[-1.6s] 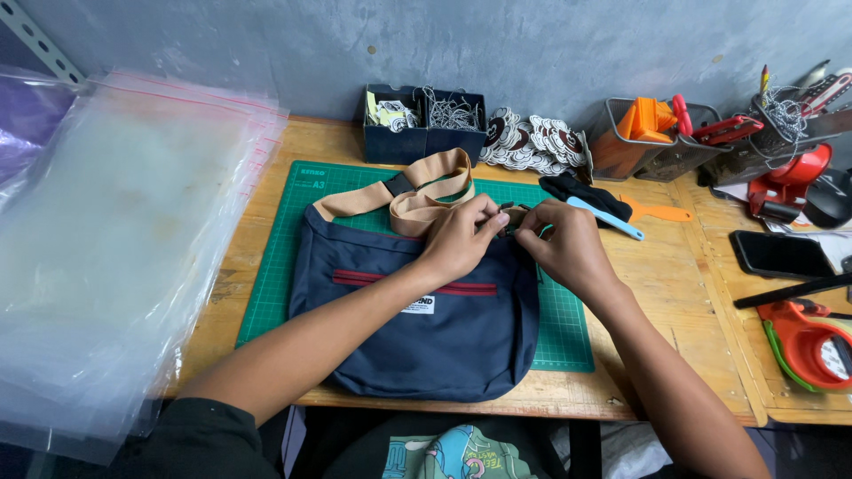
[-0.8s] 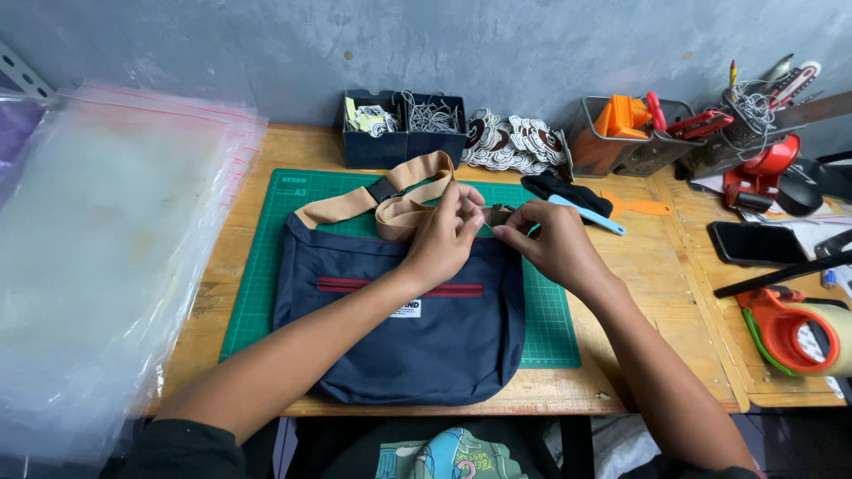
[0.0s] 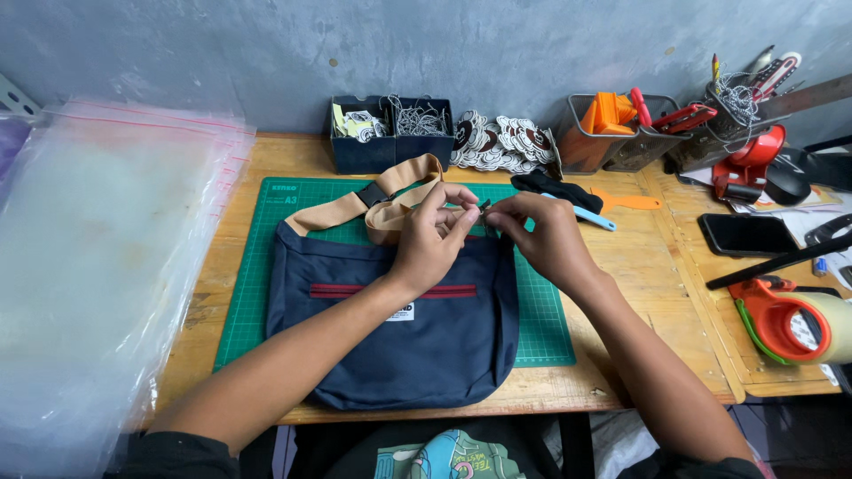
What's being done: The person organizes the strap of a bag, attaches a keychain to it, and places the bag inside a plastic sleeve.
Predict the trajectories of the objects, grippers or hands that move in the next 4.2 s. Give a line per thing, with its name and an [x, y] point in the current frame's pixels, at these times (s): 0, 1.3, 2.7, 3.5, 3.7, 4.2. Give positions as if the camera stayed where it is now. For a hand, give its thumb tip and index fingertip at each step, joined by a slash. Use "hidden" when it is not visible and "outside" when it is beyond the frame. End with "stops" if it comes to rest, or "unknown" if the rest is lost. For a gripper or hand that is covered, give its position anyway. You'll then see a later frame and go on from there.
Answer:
navy shoulder bag with tan strap: [395, 317] [396, 316] [397, 293] [386, 290] [387, 306] [388, 319]
skull and crossbones keychain tag: hidden hidden hidden [493, 173] [501, 197] [505, 244]
small metal ball chain: [483, 213] [479, 211] [479, 183] [484, 200] hidden hidden
left hand: [472, 210]/[472, 204] [462, 206]/[474, 195] [480, 186]/[483, 196] [477, 197]/[483, 201] [475, 215]/[482, 214] [476, 229]/[481, 220]
right hand: [490, 218]/[488, 215] [483, 212]/[489, 217] [482, 141]/[490, 150] [514, 175]/[523, 175] [511, 205]/[505, 153] [506, 232]/[484, 204]

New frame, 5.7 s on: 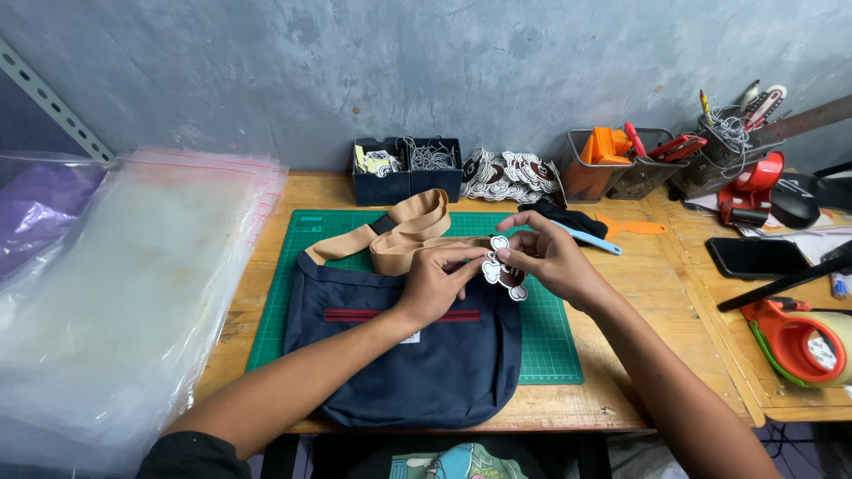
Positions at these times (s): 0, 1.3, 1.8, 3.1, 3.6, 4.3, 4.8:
skull and crossbones keychain tag: [507, 270] [496, 286] [497, 286] [496, 292] [483, 288] stops
left hand: [484, 257]/[494, 244] [491, 259]/[494, 255] [488, 260]/[488, 261] [493, 263]/[491, 252] [478, 256]/[483, 256] stops
right hand: [497, 259]/[496, 230] [489, 253]/[485, 242] [494, 254]/[483, 250] [489, 248]/[488, 250] [492, 248]/[495, 247] [487, 252]/[495, 256] [488, 256]/[493, 257]

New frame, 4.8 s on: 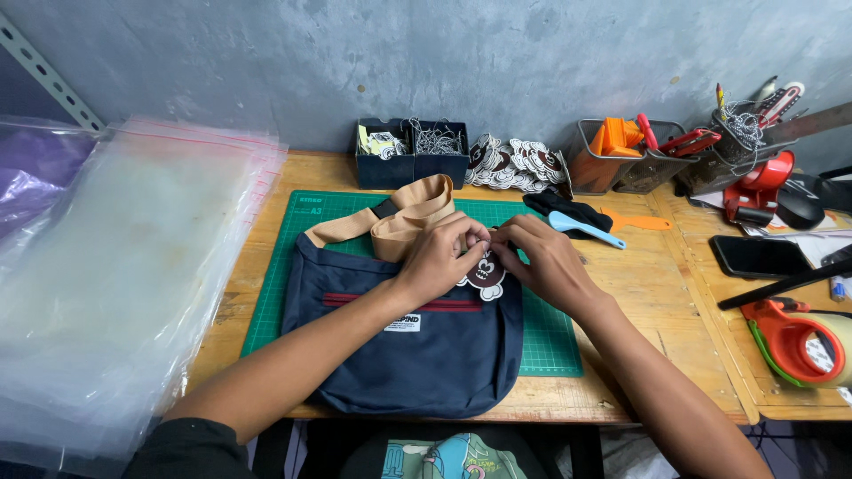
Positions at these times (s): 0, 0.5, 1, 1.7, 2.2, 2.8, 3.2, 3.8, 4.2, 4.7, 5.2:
left hand: [482, 243]/[484, 238] [483, 250]/[474, 249] [479, 247]/[479, 254] [482, 246]/[485, 253] [484, 250]/[489, 250] [485, 250]/[488, 248] [480, 238]/[483, 244] [487, 251]/[487, 243] [479, 238]/[481, 233] [483, 243]/[483, 235] [472, 229]/[474, 230]

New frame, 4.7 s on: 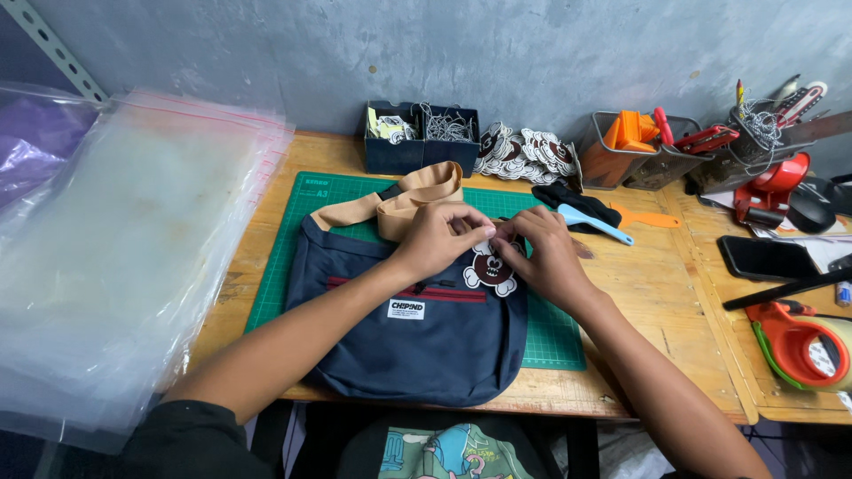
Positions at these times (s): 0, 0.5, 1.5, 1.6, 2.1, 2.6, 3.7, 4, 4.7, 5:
skull and crossbones keychain tag: [493, 267] [509, 261] [485, 270] [488, 271] [470, 268] stops
left hand: [492, 232]/[492, 224] [483, 217]/[484, 219] [449, 239]/[442, 233] [451, 241]/[444, 234] [424, 226]/[418, 192] [402, 240]/[399, 221] [376, 217]/[374, 189] [377, 215]/[370, 207] [376, 217]/[372, 214] [392, 226]/[396, 188]
right hand: [494, 242]/[501, 240] [505, 233]/[498, 225] [497, 265]/[490, 253] [496, 263]/[489, 254] [500, 242]/[497, 231] [455, 242]/[456, 222] [476, 219]/[489, 211] [481, 219]/[478, 199] [466, 233]/[464, 213] [447, 234]/[449, 188]

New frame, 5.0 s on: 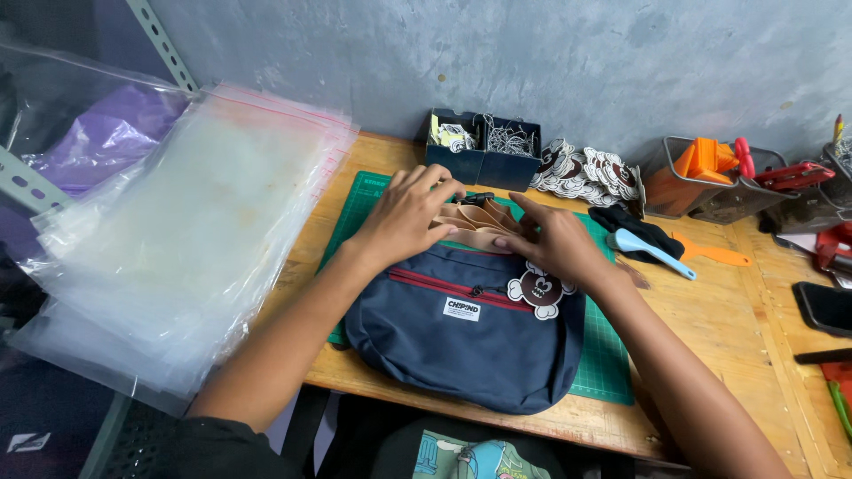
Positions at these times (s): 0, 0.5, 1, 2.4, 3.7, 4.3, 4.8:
navy shoulder bag with tan strap: [463, 311] [460, 312] [459, 319] [473, 308] [473, 294] [479, 288] [477, 279]
left hand: [449, 232]/[458, 196] [438, 226]/[433, 220] [443, 226]/[445, 225] [471, 229]/[466, 219] [454, 209]/[440, 210] [433, 210]/[429, 213] [433, 185]/[424, 202]
right hand: [503, 247]/[510, 201] [494, 244]/[490, 208] [485, 250]/[489, 189] [506, 241]/[504, 239] [525, 243]/[527, 252] [541, 238]/[540, 246] [537, 223]/[540, 236]

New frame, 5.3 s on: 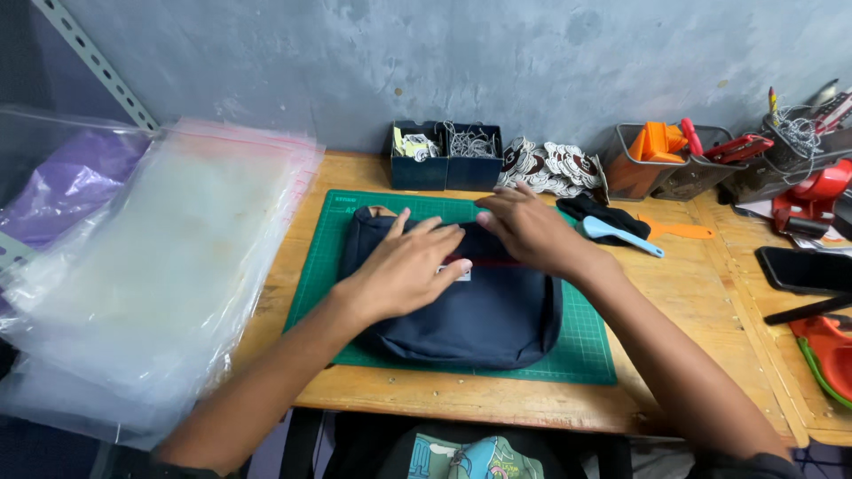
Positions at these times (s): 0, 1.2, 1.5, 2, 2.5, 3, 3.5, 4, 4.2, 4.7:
clear plastic zip sleeve: hidden hidden hidden hidden [175, 250] [175, 250] [180, 240] [300, 189] [343, 187] [386, 188]
left hand: [467, 265]/[465, 236] [489, 355]/[470, 255] [495, 357]/[471, 256] [492, 352]/[468, 256] [392, 252]/[402, 230] [280, 254]/[253, 218] [288, 252]/[256, 216] [279, 214]/[275, 208] [282, 218]/[282, 215] [193, 137]/[242, 139]
right hand: [476, 221]/[479, 208] [447, 309]/[468, 245] [483, 263]/[480, 228] [498, 260]/[507, 233] [425, 265]/[417, 245] [314, 230]/[304, 214] [328, 201]/[292, 164] [360, 170]/[360, 166] [410, 147]/[395, 139] [514, 97]/[528, 120]

